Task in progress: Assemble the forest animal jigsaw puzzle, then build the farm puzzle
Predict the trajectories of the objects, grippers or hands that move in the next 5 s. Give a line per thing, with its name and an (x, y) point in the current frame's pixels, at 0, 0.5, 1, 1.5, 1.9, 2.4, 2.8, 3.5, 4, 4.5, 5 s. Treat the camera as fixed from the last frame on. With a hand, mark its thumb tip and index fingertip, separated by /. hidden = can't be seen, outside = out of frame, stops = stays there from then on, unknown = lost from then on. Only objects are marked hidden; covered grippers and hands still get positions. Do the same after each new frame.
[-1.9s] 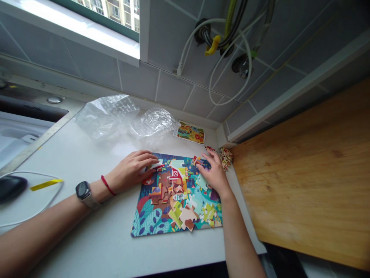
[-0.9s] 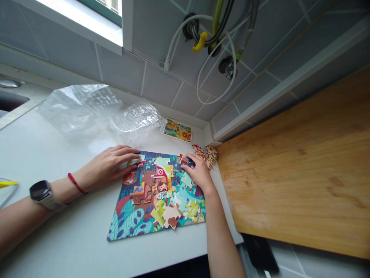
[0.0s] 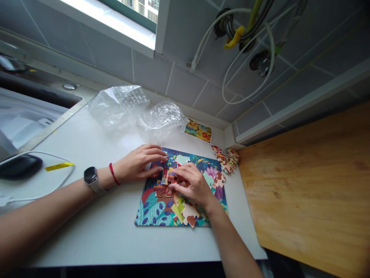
red and orange barn wall puzzle piece: (166, 177) (169, 176) (170, 178) (172, 180) (171, 180) (167, 164) hidden hidden hidden hidden hidden
red barn window puzzle piece: hidden hidden hidden hidden hidden hidden (218, 151) (218, 153) (178, 169) (173, 167) (173, 168)
left hand: (162, 169)/(168, 163) (165, 180)/(171, 173) (165, 180)/(171, 173) (168, 177)/(171, 172) (167, 177)/(175, 174) (164, 165)/(167, 163) (163, 173)/(169, 169) (161, 174)/(169, 175) (164, 167)/(170, 161) (164, 181)/(173, 176) (164, 188)/(177, 178)
right hand: (170, 185)/(169, 171) (178, 182)/(175, 165) (191, 167)/(188, 160) (181, 178)/(179, 163) (181, 178)/(179, 163) (183, 178)/(181, 163) (210, 158)/(213, 150) (218, 156)/(214, 153) (186, 173)/(185, 158) (179, 179)/(177, 164) (180, 176)/(177, 162)

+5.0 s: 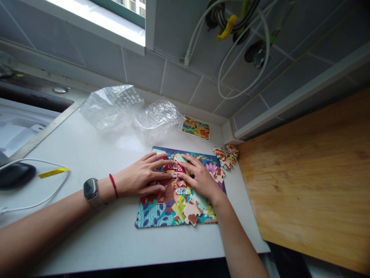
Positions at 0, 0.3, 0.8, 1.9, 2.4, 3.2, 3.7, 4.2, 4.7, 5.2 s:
red and orange barn wall puzzle piece: hidden hidden hidden hidden hidden (148, 172) (149, 173) (154, 171) (162, 176) (164, 175)
red barn window puzzle piece: (172, 168) (172, 168) (172, 168) (173, 167) (172, 166) (146, 162) (145, 163) (154, 160) (164, 163) (166, 161)
brown and orange barn door puzzle piece: (152, 197) (152, 197) (152, 197) (152, 197) (152, 197) (152, 197) (148, 196) (154, 197) (158, 199) (161, 201)
left hand: (163, 188)/(176, 177) (163, 190)/(177, 178) (163, 190)/(176, 179) (156, 179)/(162, 169) (168, 175)/(173, 161) (143, 166)/(150, 161) (138, 167)/(147, 162) (149, 167)/(154, 165) (161, 172)/(166, 173) (159, 171)/(167, 172)
right hand: (179, 175)/(175, 161) (180, 174)/(175, 161) (179, 174)/(175, 161) (185, 170)/(178, 162) (184, 169)/(178, 161) (184, 170)/(178, 161) (163, 190)/(156, 177) (169, 191)/(162, 185) (173, 193)/(165, 189) (172, 192)/(165, 189)

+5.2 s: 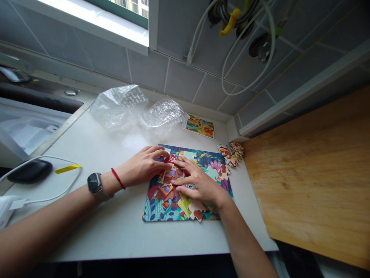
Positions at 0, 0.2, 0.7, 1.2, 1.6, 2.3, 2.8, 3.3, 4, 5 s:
pale sky and red roof puzzle piece: (164, 151) (164, 151) (164, 151) (164, 151) (164, 151) (164, 151) (164, 151) (161, 150) (158, 149) (166, 168)
left hand: (164, 168)/(173, 169) (163, 167)/(173, 169) (156, 168)/(172, 168) (163, 175)/(173, 167) (166, 178)/(175, 167) (166, 177)/(170, 171) (167, 177)/(173, 172) (162, 164)/(170, 154) (158, 153)/(158, 149) (168, 177)/(170, 165)
right hand: (178, 189)/(170, 185) (179, 186)/(171, 183) (189, 166)/(183, 163) (185, 170)/(178, 165) (182, 175)/(175, 168) (181, 171)/(173, 166) (179, 170)/(172, 165) (177, 169)/(171, 165) (174, 184)/(170, 168) (180, 177)/(176, 160)

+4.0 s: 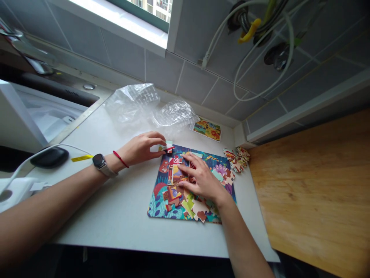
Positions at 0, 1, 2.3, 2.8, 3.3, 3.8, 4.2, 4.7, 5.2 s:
red and orange barn wall puzzle piece: (175, 175) hidden hidden (169, 170) stops
pale sky and red roof puzzle piece: (168, 148) (179, 165) (186, 164) (184, 153) (175, 147) (176, 149) (175, 149) (175, 149) hidden
red barn window puzzle piece: (176, 161) hidden hidden (170, 156) (170, 156) (171, 156) (170, 156) hidden hidden
left hand: (166, 151)/(166, 148) (176, 176)/(178, 164) (182, 167)/(183, 166) (179, 156)/(184, 147) (172, 151)/(174, 148) (170, 154)/(172, 155) (169, 157)/(171, 157) (171, 160)/(175, 156) (172, 159)/(174, 158)
right hand: (179, 183)/(176, 167) (186, 177)/(184, 160) (195, 168)/(190, 159) (195, 169)/(190, 159) (195, 169)/(191, 159) (195, 169)/(191, 159) (195, 169)/(191, 159) (219, 159)/(212, 155) (243, 157)/(233, 154)

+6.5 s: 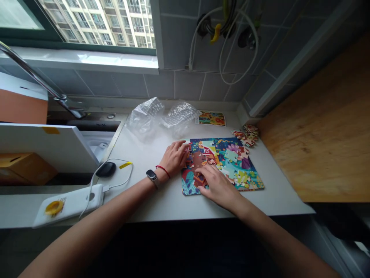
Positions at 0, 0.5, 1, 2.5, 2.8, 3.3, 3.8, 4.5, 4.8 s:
brown and orange barn door puzzle piece: (199, 179) (194, 167) (192, 160) (200, 160) stops
left hand: (188, 152)/(190, 146) (181, 148)/(187, 141) (186, 154)/(189, 144) (194, 168)/(195, 160) (194, 168)/(196, 161) (194, 167)/(196, 162) stops
right hand: (200, 184)/(194, 174) (199, 173)/(186, 163) (199, 163)/(190, 162) (211, 168)/(208, 157) (211, 167)/(207, 158) (211, 166)/(207, 157) (209, 164)/(205, 157) (208, 164)/(203, 155) (207, 165)/(200, 158)

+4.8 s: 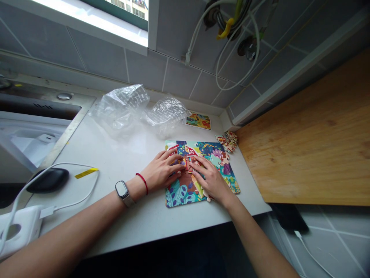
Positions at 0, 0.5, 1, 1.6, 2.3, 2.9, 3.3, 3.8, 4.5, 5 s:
left hand: (181, 174)/(185, 169) (182, 175)/(188, 169) (178, 173)/(182, 163) (163, 157)/(172, 155) (164, 156)/(171, 156) (167, 157)/(171, 159) (183, 162)/(186, 164) (227, 146)/(229, 141) (234, 138)/(233, 133) (233, 137)/(231, 135)
right hand: (194, 171)/(187, 164) (192, 171)/(188, 165) (193, 170)/(187, 164) (201, 174)/(198, 164) (209, 200)/(209, 187) (210, 200)/(211, 188) (217, 197)/(214, 189) (249, 150)/(240, 157) (239, 148)/(234, 156) (243, 147)/(236, 147)

